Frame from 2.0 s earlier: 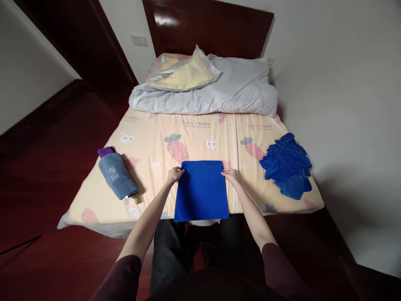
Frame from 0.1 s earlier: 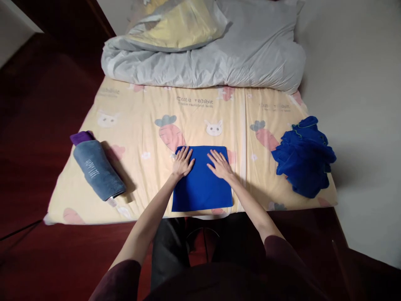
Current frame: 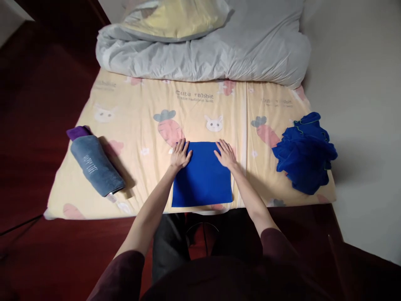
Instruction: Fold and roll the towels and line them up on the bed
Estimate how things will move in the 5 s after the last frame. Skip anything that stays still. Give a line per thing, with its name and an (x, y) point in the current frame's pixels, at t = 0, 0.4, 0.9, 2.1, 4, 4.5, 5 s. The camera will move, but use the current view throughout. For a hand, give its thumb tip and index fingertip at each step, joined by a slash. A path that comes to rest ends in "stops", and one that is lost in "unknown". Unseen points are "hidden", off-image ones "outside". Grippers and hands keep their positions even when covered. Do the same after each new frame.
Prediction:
blue towel: (202, 174) (202, 174) (202, 177) (203, 179) (203, 180) stops
left hand: (191, 152)/(188, 142) (199, 180)/(199, 168) (188, 205)/(183, 192) unknown
right hand: (215, 152)/(216, 143) (204, 180)/(203, 169) (217, 197)/(220, 184) (230, 205)/(230, 204) (228, 196)/(229, 194) stops

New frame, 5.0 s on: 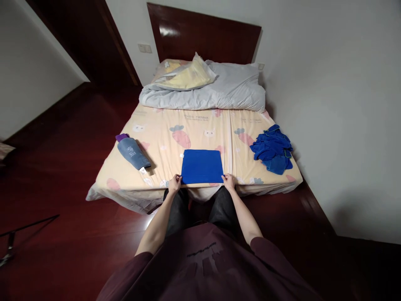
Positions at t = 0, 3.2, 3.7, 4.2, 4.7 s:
left hand: (181, 177)/(181, 178) (178, 165)/(178, 159) (185, 179)/(184, 178) (185, 178)/(184, 179) (182, 175)/(182, 177)

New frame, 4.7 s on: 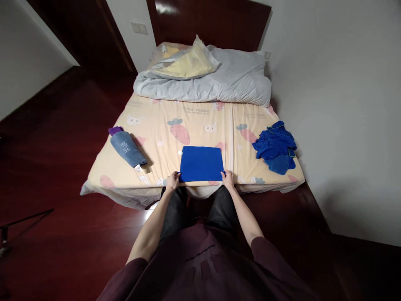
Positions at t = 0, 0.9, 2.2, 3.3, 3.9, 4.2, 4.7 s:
left hand: (180, 173)/(180, 175) (184, 177)/(183, 172) (180, 182)/(185, 180) (182, 178)/(183, 177) stops
right hand: (222, 172)/(222, 171) (224, 172)/(223, 169) (223, 182)/(217, 178) (220, 178)/(221, 179) (220, 176)/(222, 179) (220, 177)/(222, 180) (221, 178)/(223, 182)

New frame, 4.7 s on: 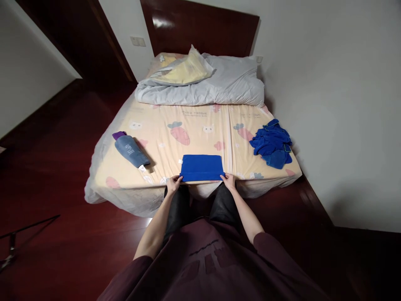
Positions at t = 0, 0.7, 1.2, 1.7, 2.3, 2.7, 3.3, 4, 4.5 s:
left hand: (182, 176)/(182, 178) (182, 176)/(180, 177) (183, 175)/(180, 174) (188, 181)/(190, 172) (186, 179)/(191, 173) (182, 183)/(188, 176) (183, 176)/(182, 178) (182, 173)/(180, 174) (182, 173)/(180, 173)
right hand: (220, 175)/(223, 179) (220, 175)/(223, 177) (221, 175)/(223, 172) (215, 180)/(214, 172) (218, 176)/(214, 173) (221, 180)/(216, 175) (220, 174)/(220, 173) stops

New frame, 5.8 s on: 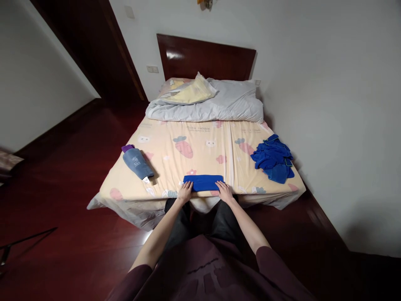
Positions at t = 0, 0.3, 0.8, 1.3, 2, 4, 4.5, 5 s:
blue towel: (204, 183) (203, 183) (203, 189) (203, 187) (203, 185) (170, 159) (148, 155) (148, 156)
left hand: (189, 193)/(193, 183) (189, 190)/(194, 183) (183, 198)/(190, 189) (186, 188)/(184, 189) (184, 183)/(183, 186) (170, 156)/(168, 149) (150, 153)/(147, 148) (151, 155)/(147, 150)
right hand: (219, 191)/(214, 183) (220, 187)/(214, 181) (223, 195)/(217, 188) (221, 189)/(220, 185) (220, 182)/(221, 184) (173, 170)/(174, 161) (152, 165)/(152, 157) (152, 165)/(151, 157)

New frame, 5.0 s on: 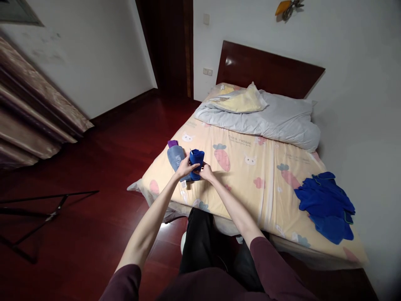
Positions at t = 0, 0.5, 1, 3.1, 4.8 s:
blue towel: (196, 163) (195, 163) (195, 161) (296, 178) (296, 178)
left hand: (200, 164)/(196, 156) (199, 165)/(195, 156) (197, 168)/(190, 152) (233, 202)/(231, 200) unknown
right hand: (194, 171)/(195, 163) (194, 171)/(195, 164) (193, 173)/(197, 160) (335, 204)/(329, 200) (291, 192)/(288, 191)

